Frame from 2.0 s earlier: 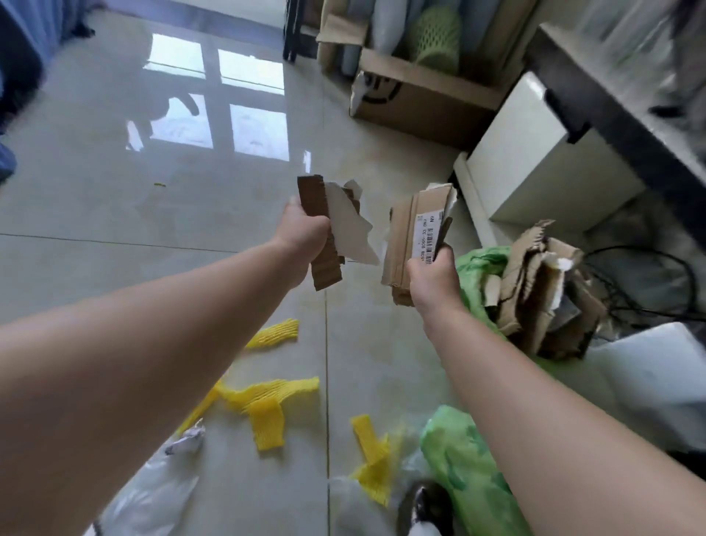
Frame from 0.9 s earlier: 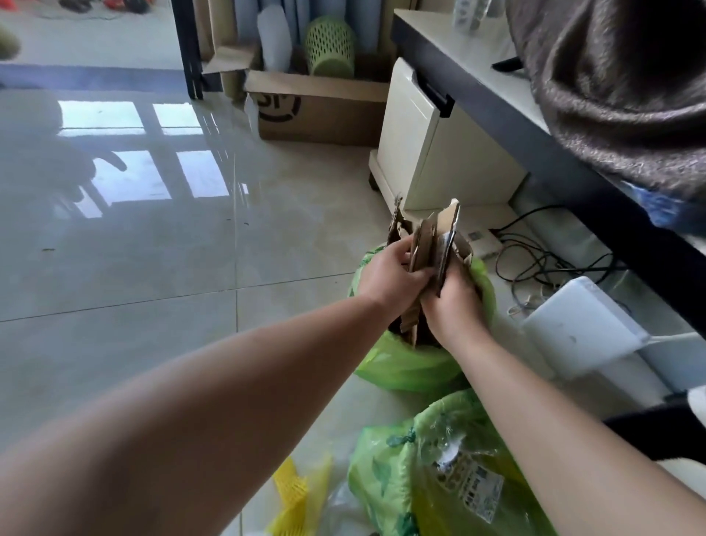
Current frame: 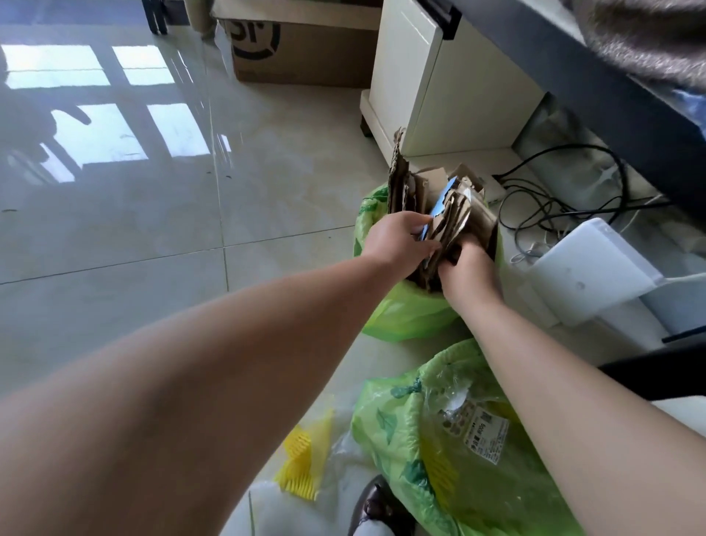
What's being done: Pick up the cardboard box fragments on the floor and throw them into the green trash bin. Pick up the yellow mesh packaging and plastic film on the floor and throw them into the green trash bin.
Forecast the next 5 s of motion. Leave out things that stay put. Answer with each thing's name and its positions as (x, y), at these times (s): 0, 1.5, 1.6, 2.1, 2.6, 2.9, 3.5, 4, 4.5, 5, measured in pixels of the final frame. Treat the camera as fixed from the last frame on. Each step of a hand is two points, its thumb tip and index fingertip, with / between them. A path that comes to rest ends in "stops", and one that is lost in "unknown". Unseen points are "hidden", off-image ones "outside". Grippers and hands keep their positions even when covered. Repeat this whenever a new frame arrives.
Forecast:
yellow foam mesh piece: (150, 430) (150, 430) (150, 430) (184, 425) (193, 421) (283, 406) (532, 416) (498, 401) (524, 418) hidden
short yellow mesh with clear plastic film: (307, 458) (307, 458) (307, 458) (293, 445) (277, 455) (361, 452) (524, 459) (521, 408) (537, 492) hidden
left hand: (437, 244)/(430, 219) (183, 483)/(214, 399) (176, 484)/(211, 411) (182, 441)/(202, 422) (202, 424)/(220, 407) (292, 410)/(310, 377) (508, 499)/(516, 394) (472, 453)/(486, 386) (495, 488)/(529, 403) (80, 502)/(79, 381)
right hand: (442, 253)/(443, 245) (285, 523)/(302, 429) (276, 535)/(293, 440) (292, 477)/(295, 450) (283, 492)/(278, 477) (372, 508)/(366, 488) (496, 490)/(507, 443) (452, 478)/(480, 394) outside/(508, 437) outside/(224, 441)

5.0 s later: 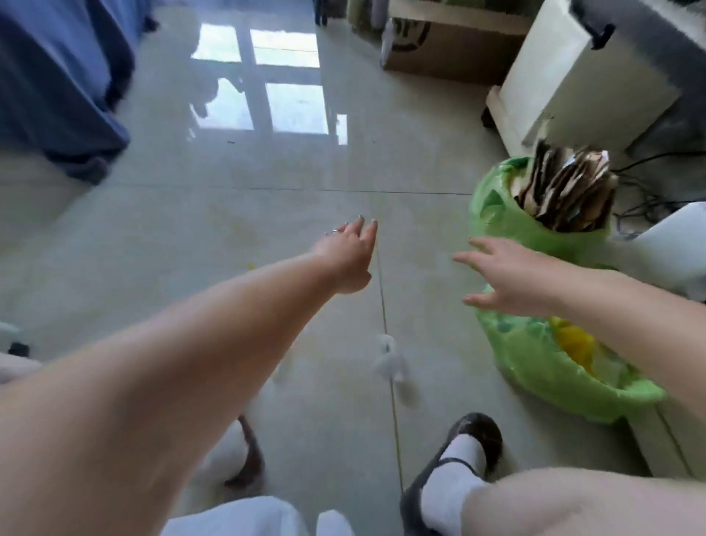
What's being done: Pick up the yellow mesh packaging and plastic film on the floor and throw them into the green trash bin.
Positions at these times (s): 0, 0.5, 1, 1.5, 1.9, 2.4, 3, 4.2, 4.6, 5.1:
clear plastic wrapper with yellow mesh scrap: (254, 289) (254, 289) (254, 289) (239, 303) (275, 284) (354, 332) (365, 345) (610, 313) (586, 310) (567, 314)
long yellow mesh strip with crumpled wad: (301, 260) (301, 260) (301, 260) (293, 270) (321, 281) (309, 263) (322, 273) (672, 325) (595, 296) (570, 296)
left hand: (366, 269)/(371, 212) (233, 336)/(215, 282) (254, 347)/(242, 292) (233, 317)/(238, 310) (269, 300)/(277, 287) (359, 343)/(371, 332) (350, 351)/(357, 350) (556, 291)/(582, 280) (576, 326)/(604, 299) (564, 340)/(574, 305)
right hand: (456, 299)/(450, 249) (309, 307)/(289, 272) (269, 321)/(250, 280) (284, 292)/(276, 288) (352, 288)/(345, 278) (316, 281)/(307, 260) (340, 283)/(330, 266) (693, 341)/(690, 320) (576, 345)/(599, 313) (552, 346)/(574, 311)

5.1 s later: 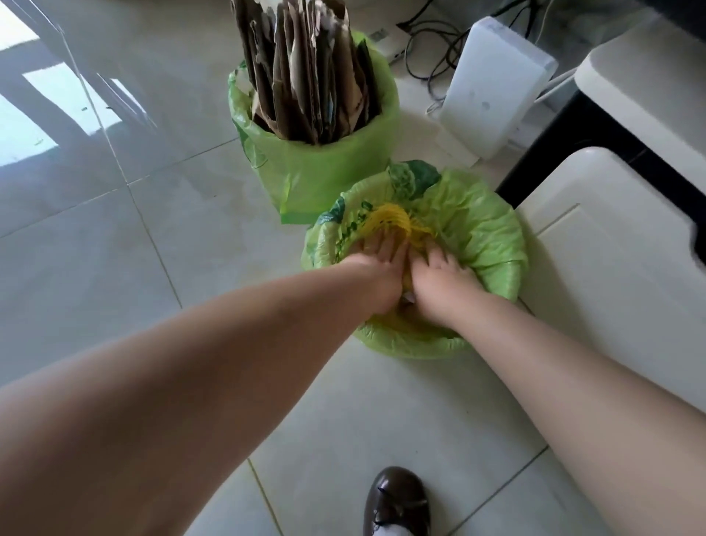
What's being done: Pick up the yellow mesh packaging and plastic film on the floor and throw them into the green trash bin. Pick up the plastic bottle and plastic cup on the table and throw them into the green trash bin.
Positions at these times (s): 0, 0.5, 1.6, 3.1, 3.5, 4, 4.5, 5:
small translucent plastic film scrap: (229, 411) (229, 411) (230, 386) (405, 262) (424, 262) stops
left hand: (406, 286)/(405, 232) (361, 311)/(365, 219) (209, 385)/(218, 377) (383, 281)/(389, 226) outside/(589, 114) unknown
right hand: (398, 298)/(411, 237) (415, 326)/(422, 233) (241, 420)/(243, 384) (413, 308)/(422, 283) unknown

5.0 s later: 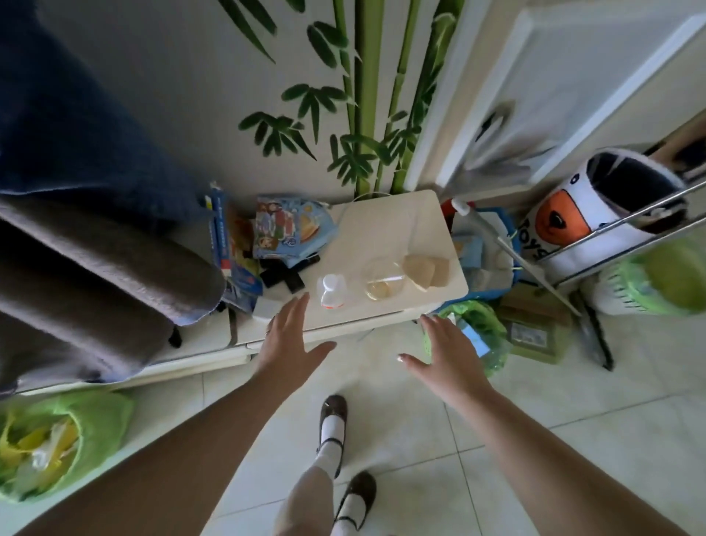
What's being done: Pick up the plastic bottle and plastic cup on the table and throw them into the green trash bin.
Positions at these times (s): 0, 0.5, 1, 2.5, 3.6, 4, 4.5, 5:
clear plastic bottle with white cap: (331, 291) (331, 291) (331, 291) outside outside (10, 466) stops
clear plastic cup with straw: (382, 281) (382, 281) (382, 281) outside (23, 444) (53, 443) stops
left hand: (333, 341)/(304, 293) (340, 311)/(310, 270) (347, 305)/(321, 275) outside outside (13, 475)/outside (17, 481)/outside (8, 500)/outside
right hand: (397, 351)/(423, 311) (381, 305)/(402, 257) (378, 305)/(383, 259) outside (21, 469)/(27, 419) (50, 466)/(55, 420) (40, 471)/(49, 419) (27, 494)/(52, 433)

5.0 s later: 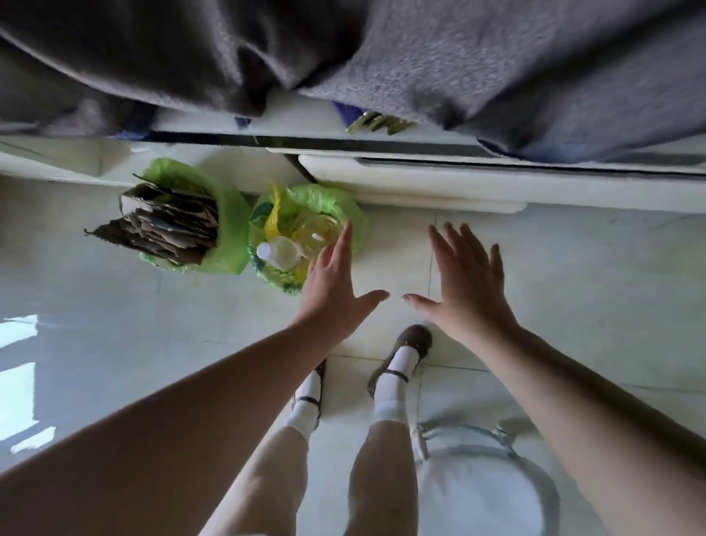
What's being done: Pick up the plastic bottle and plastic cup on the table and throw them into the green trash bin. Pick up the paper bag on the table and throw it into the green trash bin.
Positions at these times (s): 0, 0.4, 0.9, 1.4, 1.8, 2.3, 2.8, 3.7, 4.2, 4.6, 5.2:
folded brown paper bag: outside outside outside outside outside outside outside (610, 341) (315, 495) (184, 368) (63, 255)
folded brown paper bag: outside outside outside outside outside outside outside outside (392, 417) (234, 296) (108, 215)
left hand: (387, 291)/(346, 216) (656, 364)/(664, 249) outside outside outside outside outside (653, 379)/(560, 346) (350, 519)/(288, 519) (203, 383)/(163, 389) (64, 270)/(50, 264)
right hand: (402, 291)/(434, 219) (665, 387)/outside outside outside outside outside outside outside (437, 444)/(348, 367) (273, 321)/(201, 253) (135, 244)/(92, 178)

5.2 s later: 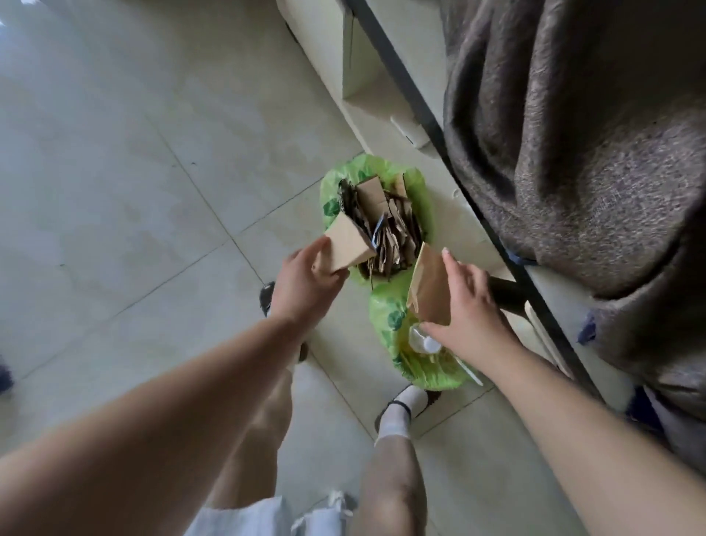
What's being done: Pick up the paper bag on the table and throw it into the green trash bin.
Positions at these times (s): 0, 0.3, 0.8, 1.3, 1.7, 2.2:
folded brown paper bag: (345, 244) (351, 198) (358, 207) (373, 218) (370, 235) (366, 241)
folded brown paper bag: (429, 286) (408, 260) (395, 246) (400, 239) (405, 244) (405, 245)
left hand: (345, 269)/(324, 234) (349, 213)/(341, 192) (365, 214)/(363, 226) (382, 214)/(369, 228) (371, 244)/(365, 242) (368, 250)/(352, 232)
right hand: (421, 323)/(445, 246) (391, 292)/(428, 232) (392, 263)/(401, 234) (407, 243)/(408, 238) (409, 252)/(414, 246) (418, 260)/(438, 241)

